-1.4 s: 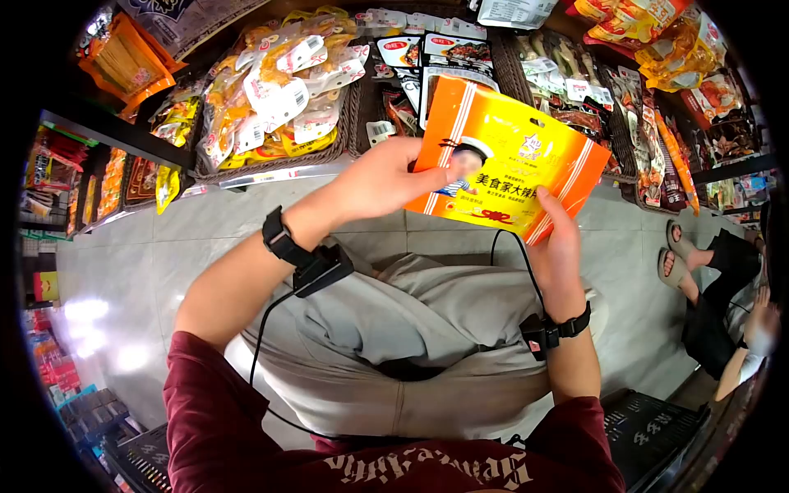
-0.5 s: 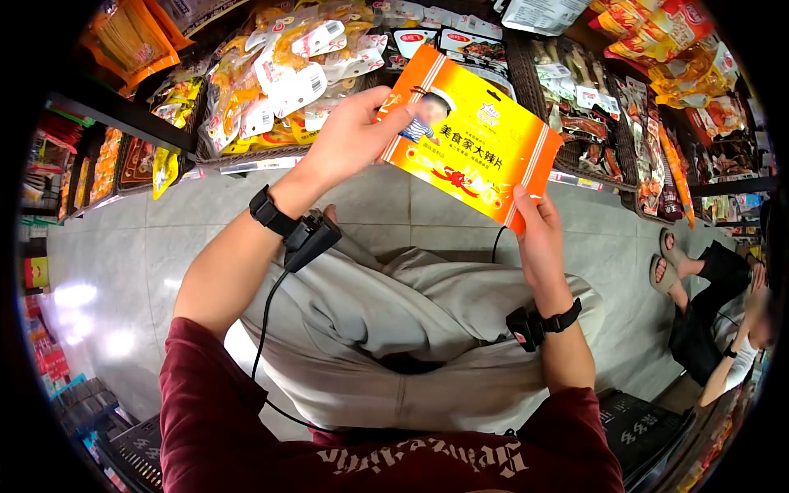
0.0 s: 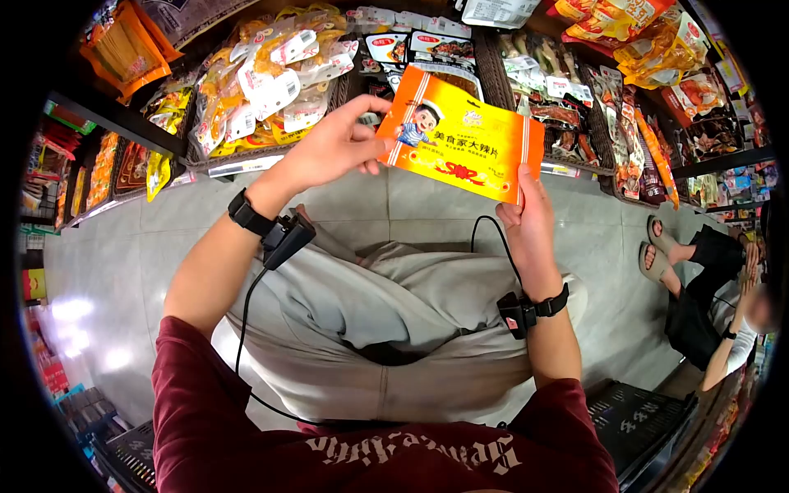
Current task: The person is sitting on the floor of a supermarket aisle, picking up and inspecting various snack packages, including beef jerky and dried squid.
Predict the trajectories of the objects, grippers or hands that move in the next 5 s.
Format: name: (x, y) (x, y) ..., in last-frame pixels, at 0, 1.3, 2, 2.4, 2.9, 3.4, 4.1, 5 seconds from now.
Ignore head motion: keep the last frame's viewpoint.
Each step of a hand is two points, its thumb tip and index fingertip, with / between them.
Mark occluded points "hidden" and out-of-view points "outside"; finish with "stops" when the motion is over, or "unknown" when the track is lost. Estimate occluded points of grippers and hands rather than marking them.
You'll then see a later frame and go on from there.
orange and yellow spicy snack packet: (461, 136) (446, 107) (443, 110) (445, 109) (443, 111) (450, 109) (455, 120) (474, 137)
left hand: (392, 146)/(391, 123) (363, 113)/(372, 85) (363, 114)/(371, 90) (365, 116)/(373, 92) (366, 115)/(372, 94) (369, 117)/(374, 97) (371, 113)/(373, 96) (389, 131)/(394, 118)
right hand: (522, 168)/(511, 175) (511, 171)/(493, 160) (511, 170)/(492, 160) (510, 171)/(493, 162) (506, 171)/(493, 160) (505, 174)/(493, 163) (522, 171)/(507, 151) (502, 176)/(507, 161)

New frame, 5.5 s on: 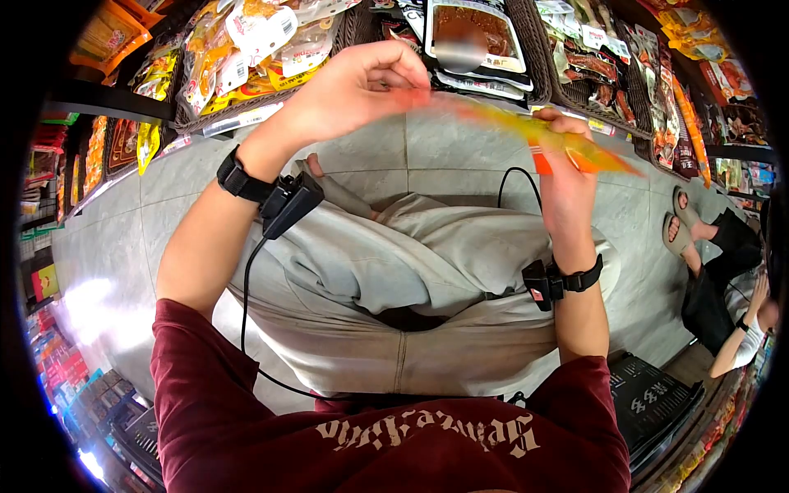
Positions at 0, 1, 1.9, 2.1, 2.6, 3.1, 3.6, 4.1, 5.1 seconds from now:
orange and yellow spicy snack packet: (524, 127) (509, 84) (453, 63) (455, 65) (482, 91) (495, 67) (478, 48) (473, 44) (473, 44)
left hand: (414, 94)/(426, 70) (417, 81)/(420, 55) (438, 100)/(447, 88) (432, 94)/(432, 80) (421, 108)/(439, 64) (419, 60)/(415, 56) (421, 99)/(431, 83) (442, 102)/(440, 87) (419, 84)/(429, 64)
right hand: (540, 132)/(546, 117) (545, 129)/(547, 115) (471, 175)/(475, 135) (497, 147)/(509, 113) (546, 125)/(547, 107) (562, 124)/(559, 118) (527, 121)/(516, 114) (574, 75)/(573, 97) unknown

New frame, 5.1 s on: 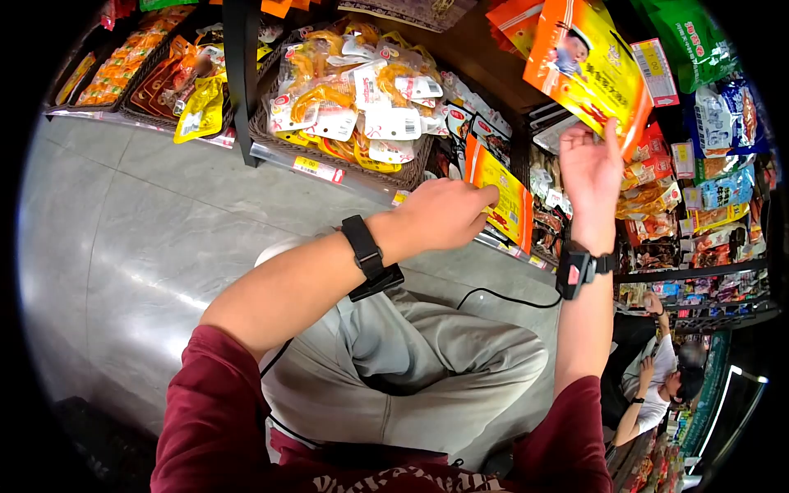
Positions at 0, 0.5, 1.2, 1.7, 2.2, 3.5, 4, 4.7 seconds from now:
orange and yellow spicy snack packet: (589, 71) (611, 134) (508, 217) (520, 216) (523, 252) (502, 205) (508, 205) (500, 215)
left hand: (477, 216)/(483, 204) (493, 233)/(490, 209) (482, 288)/(477, 251) (465, 261)/(464, 246) (475, 251)/(480, 239) (472, 275)/(465, 254) (476, 264)/(469, 245) (473, 280)/(471, 257)
right hand: (610, 123)/(595, 112) (630, 196)/(619, 166) (513, 250)/(510, 239) (539, 255)/(537, 246) (519, 252)/(520, 244) (509, 251)/(510, 244) (502, 253)/(493, 246) (502, 251)/(493, 243)

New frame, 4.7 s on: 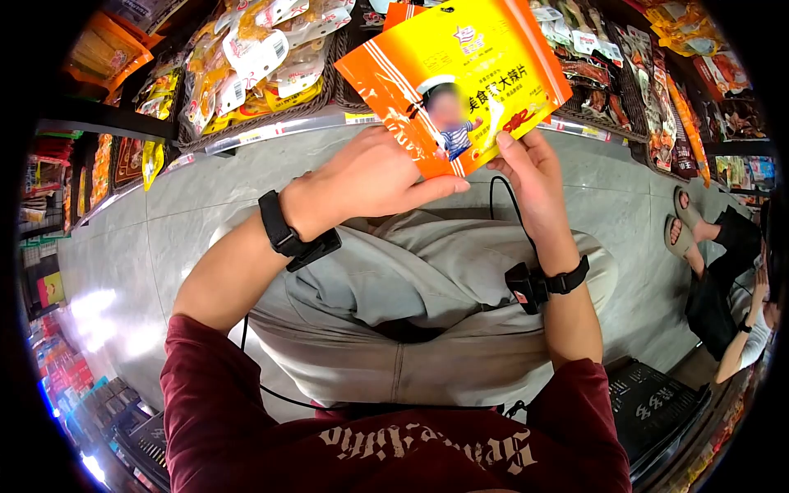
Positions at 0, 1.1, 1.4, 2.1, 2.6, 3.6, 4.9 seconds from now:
orange and yellow spicy snack packet: (459, 84) (523, 73) (523, 74) (484, 89) (475, 70) (491, 57) (445, 72)
left hand: (453, 190)/(448, 157) (436, 168)/(479, 120) (445, 133)/(438, 102) (454, 144)/(450, 109) (435, 100)/(435, 98) (425, 92)/(418, 111) (448, 120)/(446, 123)
right hand: (498, 134)/(489, 126) (527, 128)/(523, 115) (540, 133)/(540, 116) (514, 134)/(516, 119) (516, 134)/(512, 123) (541, 124)/(536, 116) (508, 140)/(508, 127)

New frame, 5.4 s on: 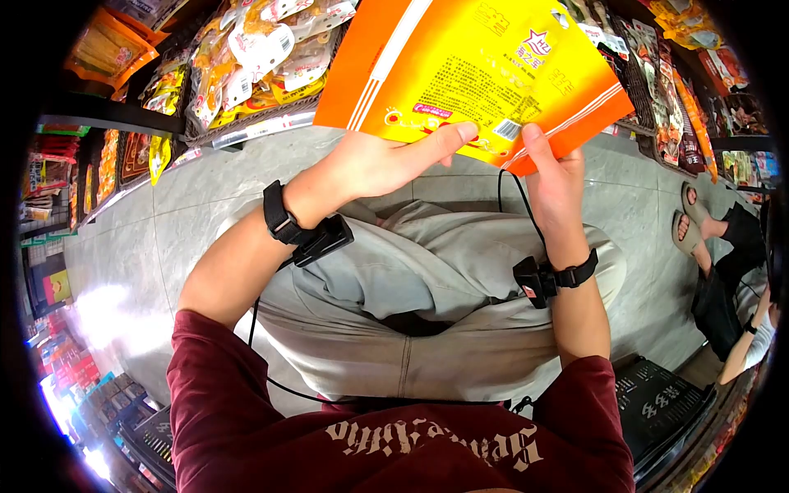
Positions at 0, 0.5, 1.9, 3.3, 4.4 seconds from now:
orange and yellow spicy snack packet: (475, 76) (486, 73) (528, 80) (467, 49) (467, 49)
small black-edged packet of red meat snack: hidden hidden hidden (578, 64) (491, 149)
left hand: (467, 135)/(464, 132) (454, 104)/(450, 124) (439, 132)/(482, 102) (442, 132)/(456, 120) (459, 160)/(457, 145)
right hand: (526, 128)/(518, 115) (532, 124)/(529, 108) (522, 129)/(522, 106) (578, 82)/(588, 62) (497, 174)/(505, 139)

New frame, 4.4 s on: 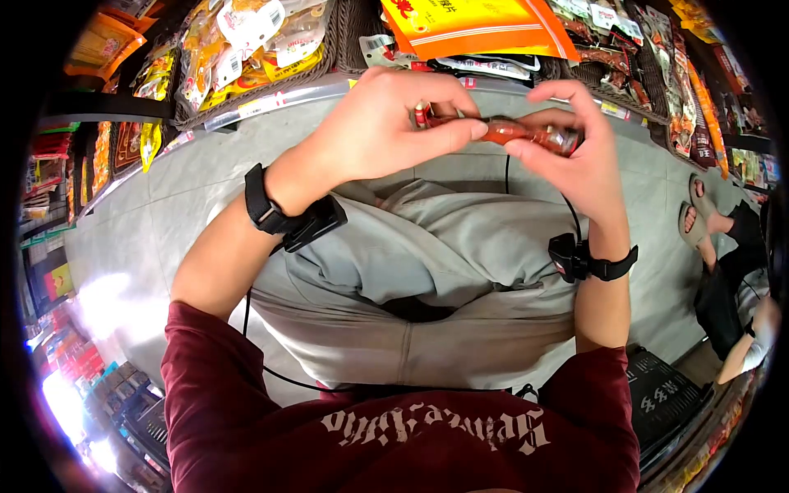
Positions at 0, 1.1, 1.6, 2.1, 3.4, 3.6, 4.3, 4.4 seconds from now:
small black-edged packet of red meat snack: (499, 129) (474, 127) (477, 125) (471, 126) (468, 137) (470, 132) (472, 118) (472, 118)
left hand: (465, 141)/(463, 124) (465, 148)/(448, 140) (457, 144)/(464, 133) (450, 133)/(452, 125) (468, 130)/(456, 138) (470, 124)/(463, 131) (470, 116)/(457, 127) (470, 119)/(456, 131)
right hand: (505, 157)/(515, 120) (494, 132)/(483, 114) (494, 133)/(481, 115) (489, 125)/(474, 111) (491, 126)/(480, 112) (491, 125)/(489, 98) (491, 130)/(504, 102) (492, 131)/(503, 106)

